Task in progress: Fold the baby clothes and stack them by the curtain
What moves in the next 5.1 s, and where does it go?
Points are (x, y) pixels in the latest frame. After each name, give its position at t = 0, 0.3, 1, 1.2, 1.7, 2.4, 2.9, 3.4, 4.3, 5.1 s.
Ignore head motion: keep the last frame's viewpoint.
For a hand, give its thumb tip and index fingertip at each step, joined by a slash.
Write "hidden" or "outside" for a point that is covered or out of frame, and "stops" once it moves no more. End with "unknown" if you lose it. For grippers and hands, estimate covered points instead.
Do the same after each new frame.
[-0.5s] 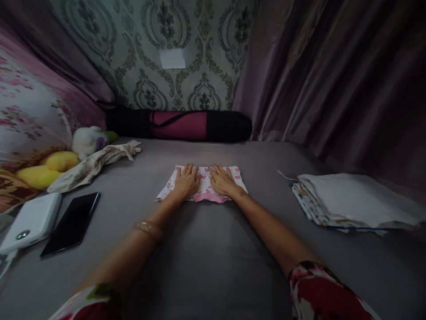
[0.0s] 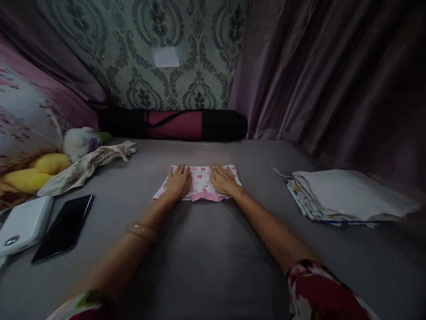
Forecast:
left hand: (190, 176)/(190, 169) (189, 176)/(186, 170) (175, 179)/(176, 174) (174, 179)/(176, 175) (174, 180)/(176, 175) (162, 179)/(167, 172) (158, 178)/(164, 171) (158, 178)/(163, 171) (170, 178)/(172, 171) (178, 184)/(179, 179)
right hand: (211, 176)/(210, 168) (214, 177)/(215, 169) (222, 173)/(225, 166) (220, 174)/(224, 167) (209, 180)/(211, 172) (193, 180)/(197, 172) (181, 179)/(185, 171) (169, 178)/(173, 169) (183, 172)/(186, 165) (203, 180)/(204, 172)

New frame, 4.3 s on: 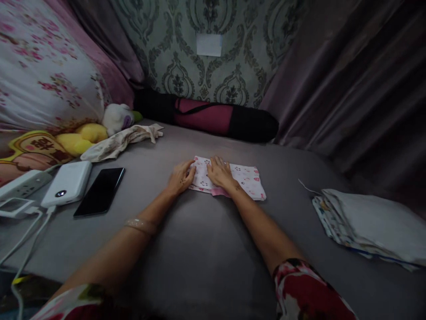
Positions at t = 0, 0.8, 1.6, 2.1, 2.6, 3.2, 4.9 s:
white baby shirt with pink hearts and pink collar: (226, 179) (226, 179) (225, 180) (234, 183) (327, 193) outside (399, 226)
left hand: (195, 168)/(197, 162) (201, 176)/(202, 170) unknown
right hand: (208, 165)/(210, 159) (226, 177)/(227, 169) (255, 181)/(254, 182) (258, 183)/(264, 183) (391, 208)/(390, 204) outside (346, 203)/(339, 198)

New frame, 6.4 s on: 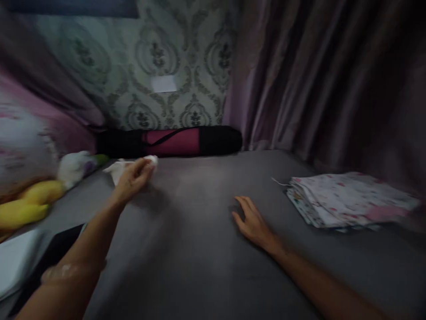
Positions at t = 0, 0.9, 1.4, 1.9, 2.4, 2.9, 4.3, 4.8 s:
cream long-sleeved baby shirt with pastel print: (124, 171) (229, 207) (234, 213) (232, 211) (230, 214) (224, 218) (212, 147) (216, 154)
left hand: (156, 167)/(157, 167) (221, 222)/(220, 216) (217, 220)/(215, 211) (210, 202)/(209, 206) (207, 213)/(205, 206) (189, 206)/(180, 210) (171, 126)/(173, 129) (170, 129)/(173, 131)
right hand: (237, 212)/(234, 197) (242, 220)/(237, 221) (254, 211)/(253, 217) (254, 211)/(248, 210) (256, 211)/(250, 210) (254, 209)/(249, 207) (248, 122)/(246, 127) (245, 122)/(243, 126)

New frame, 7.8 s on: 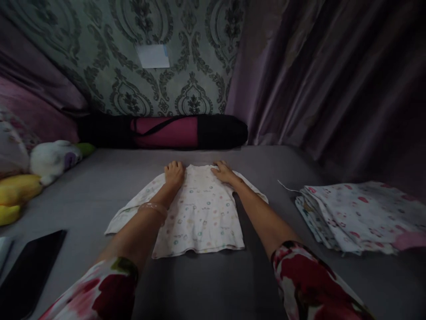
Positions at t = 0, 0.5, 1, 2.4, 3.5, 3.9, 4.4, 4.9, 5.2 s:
left hand: (183, 168)/(181, 167) (222, 178)/(226, 174) (229, 180)/(229, 173) (230, 181)/(229, 172) (231, 182)/(230, 174) (220, 187)/(219, 176) (123, 215)/(116, 213) (125, 208)/(122, 210) (98, 200)/(106, 197)
right hand: (213, 168)/(214, 164) (254, 198)/(255, 191) (272, 183)/(260, 175) (285, 189)/(280, 187) (259, 185)/(262, 178) (268, 186)/(271, 179) (240, 178)/(239, 171) (194, 174)/(202, 167) (194, 175)/(202, 167)

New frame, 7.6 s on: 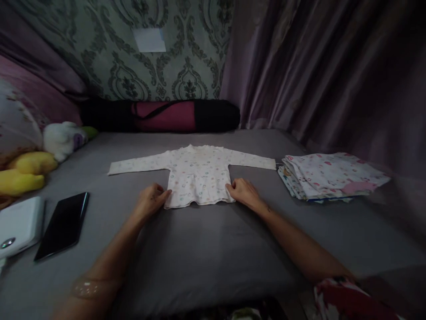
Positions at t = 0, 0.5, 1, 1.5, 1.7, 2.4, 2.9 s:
left hand: (170, 190)/(164, 193) (172, 192)/(167, 199) (165, 192)/(166, 187) (169, 191)/(168, 196) (196, 184)/(199, 178) (189, 180)/(179, 168) (186, 180)/(186, 174)
right hand: (228, 185)/(232, 190) (229, 189)/(231, 184) (232, 194)/(226, 191) (232, 190)/(232, 197) (210, 177)/(209, 168) (204, 183)/(207, 170) (218, 227)/(208, 211)

